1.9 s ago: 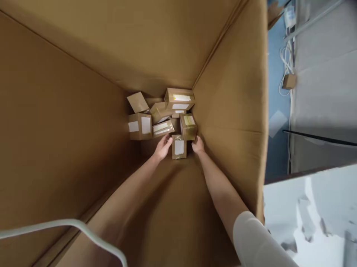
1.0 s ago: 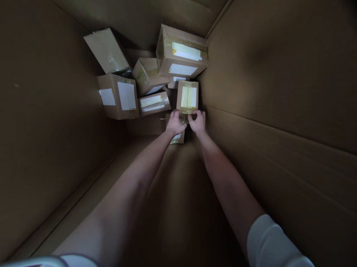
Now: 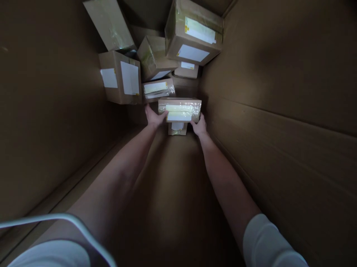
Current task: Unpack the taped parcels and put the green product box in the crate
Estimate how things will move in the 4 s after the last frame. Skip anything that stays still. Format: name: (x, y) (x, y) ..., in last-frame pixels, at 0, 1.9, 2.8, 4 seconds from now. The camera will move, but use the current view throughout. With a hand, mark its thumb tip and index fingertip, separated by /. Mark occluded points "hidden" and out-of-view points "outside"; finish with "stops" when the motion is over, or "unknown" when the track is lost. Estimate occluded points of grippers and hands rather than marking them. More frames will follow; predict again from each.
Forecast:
taped cardboard parcel: (180, 111) hidden outside outside

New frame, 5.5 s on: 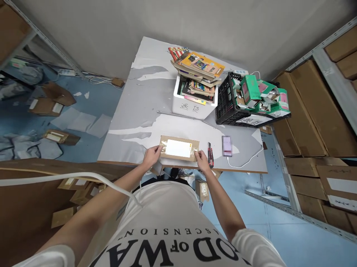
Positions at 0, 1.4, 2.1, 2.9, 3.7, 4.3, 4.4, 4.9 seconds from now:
taped cardboard parcel: (179, 149) (178, 149) (178, 149) (180, 143) stops
red and black utility knife: (210, 155) (210, 155) (210, 155) (210, 155) (210, 152) (192, 137) (179, 140) (179, 140)
left hand: (162, 147)/(163, 149) (162, 145)/(162, 145) (160, 159)/(161, 152) (168, 146)/(165, 141) (173, 153)/(180, 151) stops
right hand: (195, 152)/(196, 155) (195, 150)/(195, 154) (191, 164)/(193, 157) (197, 147)/(197, 150) (210, 152)/(210, 151) (196, 145)/(194, 136) (188, 146)/(181, 138) (186, 144)/(175, 139)

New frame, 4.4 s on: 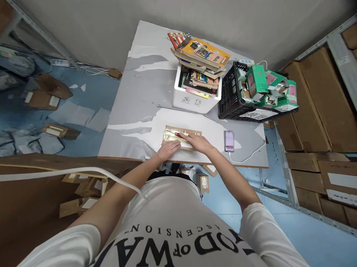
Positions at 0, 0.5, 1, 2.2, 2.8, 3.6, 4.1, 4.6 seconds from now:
red and black utility knife: (181, 136) (179, 136) (205, 141) (208, 149) (210, 151) (209, 156) (210, 135) (204, 124)
left hand: (177, 148)/(182, 147) (177, 148)/(182, 146) (176, 148)/(181, 146) (181, 150)/(181, 129) (181, 149)/(181, 129) (175, 129)/(173, 119) (172, 138)/(169, 136) (177, 154)/(172, 152)
right hand: (189, 142)/(182, 134) (188, 140)/(176, 135) (215, 143)/(200, 139) (207, 155)/(209, 145) (211, 158)/(210, 147) (208, 157)/(207, 156) (208, 135)/(208, 135) (201, 126)/(202, 125)

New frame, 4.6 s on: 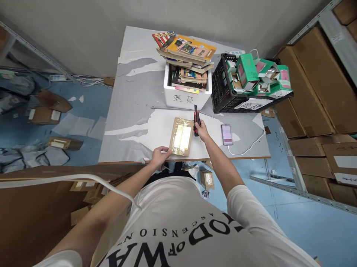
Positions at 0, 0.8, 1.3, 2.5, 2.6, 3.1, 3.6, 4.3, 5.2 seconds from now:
red and black utility knife: (196, 120) (196, 156) (201, 150) (204, 143) (205, 141) (203, 151) (204, 146) (205, 141) (205, 145)
left hand: (173, 152)/(169, 151) (178, 119)/(179, 115) (173, 121)/(172, 119) (179, 145)/(177, 125) (179, 144)/(177, 125) (179, 144)/(177, 124) (179, 142)/(177, 126) (175, 144)/(177, 139) (176, 143)/(178, 138)
right hand: (195, 122)/(196, 122) (194, 158)/(196, 152) (198, 150)/(198, 146) (205, 148)/(205, 138) (206, 148)/(204, 137) (205, 156)/(202, 146) unknown

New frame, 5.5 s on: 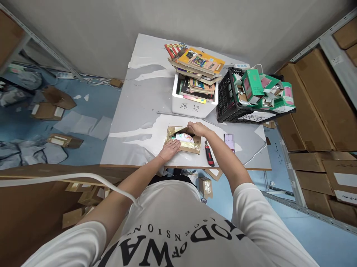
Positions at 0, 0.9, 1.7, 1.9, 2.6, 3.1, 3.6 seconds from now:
left hand: (180, 150)/(182, 145) (167, 149)/(171, 130) (168, 147)/(171, 132) (168, 147)/(172, 132) (174, 147)/(176, 144) (164, 147)/(166, 138) (176, 146)/(177, 136)
right hand: (190, 127)/(189, 127) (179, 148)/(179, 142) (199, 148)/(196, 147) (196, 152)/(194, 152) (194, 147)/(193, 149) (209, 152)/(202, 148) (188, 147)/(190, 134)

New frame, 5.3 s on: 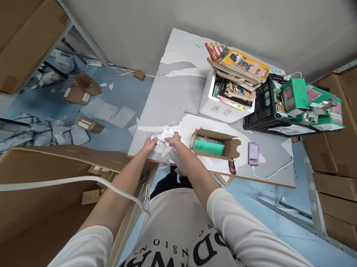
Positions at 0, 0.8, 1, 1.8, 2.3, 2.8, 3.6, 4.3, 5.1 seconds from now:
taped cardboard parcel: (215, 145) (215, 144) (215, 145) (216, 128) (218, 128) stops
green product box: (209, 146) (207, 147) (207, 146) (265, 146) (220, 155) (219, 153) (216, 152) (220, 154) (219, 155)
left hand: (159, 137)/(157, 137) (203, 156)/(203, 154) (201, 153)/(201, 155) (204, 135)/(206, 137) (201, 140)/(207, 132) (214, 155)/(213, 143) (213, 151)/(212, 145) (217, 150)/(216, 143) (217, 155)/(216, 147)
right hand: (163, 139)/(172, 132) (201, 147)/(196, 138) (200, 149)/(195, 138) (258, 158)/(275, 148) (215, 159)/(220, 152) (217, 155)/(218, 151) (216, 153)/(218, 148) (227, 153)/(223, 145) (222, 146)/(218, 146)

